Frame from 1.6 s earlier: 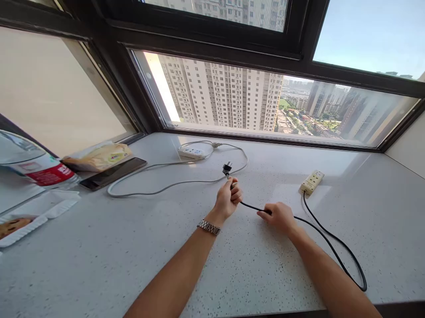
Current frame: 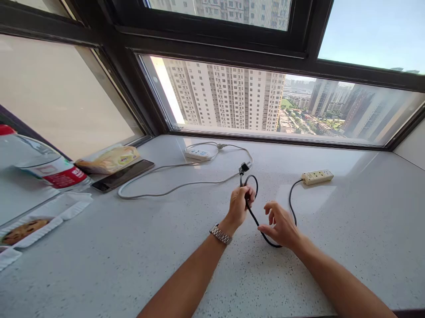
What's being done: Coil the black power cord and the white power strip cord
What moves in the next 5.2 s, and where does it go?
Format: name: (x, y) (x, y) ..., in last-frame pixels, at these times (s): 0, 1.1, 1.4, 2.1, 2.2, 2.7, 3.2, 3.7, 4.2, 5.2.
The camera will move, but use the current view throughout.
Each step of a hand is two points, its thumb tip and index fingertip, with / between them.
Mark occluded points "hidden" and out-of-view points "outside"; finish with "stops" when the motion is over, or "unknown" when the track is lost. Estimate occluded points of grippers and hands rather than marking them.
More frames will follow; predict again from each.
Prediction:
cream power strip with black cord: (317, 178) (321, 203) (315, 207) (341, 219) (340, 222) (324, 248) (326, 253) (322, 251) (336, 242) (336, 225)
left hand: (250, 187)/(247, 196) (246, 183)/(240, 203) (223, 176)/(221, 198) (236, 187)/(229, 205) (244, 194)/(235, 210) (267, 204)/(265, 217) (255, 189)/(251, 207) (260, 188)/(257, 197) (263, 209)/(261, 203) (294, 250)/(286, 216)
right hand: (256, 225)/(262, 213) (283, 192)/(284, 207) (274, 243)/(282, 250) (294, 185)/(296, 196) (297, 184)/(298, 194) (282, 208)/(281, 214) (263, 216)/(266, 205) (255, 226)/(255, 213) (279, 206)/(280, 222) (274, 209)/(272, 211)

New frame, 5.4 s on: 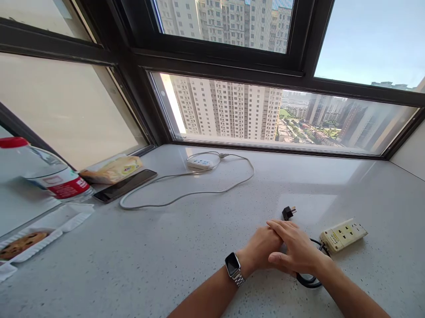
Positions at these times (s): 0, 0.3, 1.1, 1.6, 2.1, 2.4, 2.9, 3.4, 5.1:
cream power strip with black cord: (343, 235) (352, 234) (405, 196) stops
white power strip with grey-white cord: (201, 163) (201, 163) (201, 165) (207, 165) (210, 164) (209, 164) (212, 161) (211, 162) (206, 165)
left hand: (293, 269)/(293, 242) (289, 251)/(284, 249) (268, 222)/(268, 224) (258, 191)/(262, 198) (248, 190)/(251, 184) (206, 186)/(215, 189) (194, 123)/(196, 149) (253, 185)/(245, 200) (184, 191)/(176, 222)
right hand: (265, 259)/(264, 224) (297, 276)/(285, 242) (314, 206)/(312, 213) (296, 208)/(287, 208) (295, 207)/(290, 214) (291, 211)/(295, 223) (303, 214)/(306, 224) (318, 195)/(310, 199) (291, 206)/(293, 220)

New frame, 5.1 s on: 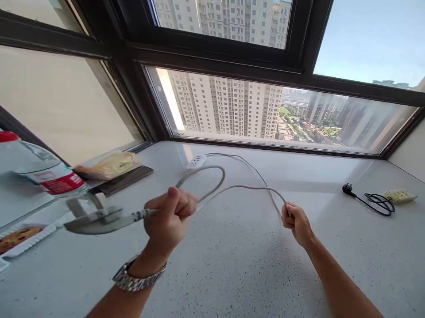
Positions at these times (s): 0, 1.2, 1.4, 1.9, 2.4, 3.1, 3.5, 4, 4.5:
white power strip with grey-white cord: (196, 163) (253, 185) (266, 188) (267, 188) (300, 196) (310, 201) (298, 209) (337, 238) (331, 249)
left hand: (176, 189)/(168, 219) (124, 184)/(122, 215) (247, 212)/(229, 230) (250, 185)/(244, 201) (218, 210)/(208, 222) (248, 189)/(244, 202) (213, 178)/(212, 194) (256, 216)/(243, 225) (274, 222)/(258, 232)
right hand: (286, 205)/(289, 218) (279, 200)/(290, 212) (279, 205)/(281, 215) (250, 234)/(260, 236) (278, 216)/(288, 217) (289, 210)/(286, 210) (277, 250)/(286, 259) (292, 199)/(293, 207) (288, 201)/(285, 204)

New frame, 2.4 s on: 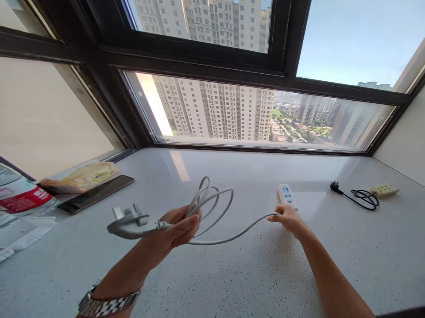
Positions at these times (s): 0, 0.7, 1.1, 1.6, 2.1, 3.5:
white power strip with grey-white cord: (287, 197) (297, 202) (286, 210) (323, 237) (317, 248) (327, 234)
left hand: (199, 218)/(188, 231) (235, 194)/(231, 207) (197, 185)/(197, 201) (241, 221)/(229, 231) (260, 225)/(245, 237) (274, 260)/(280, 233)
right hand: (268, 219)/(277, 219) (277, 212)/(275, 212) (266, 254)/(275, 262) (281, 200)/(283, 208) (275, 202)/(274, 206) (278, 210)/(273, 206)

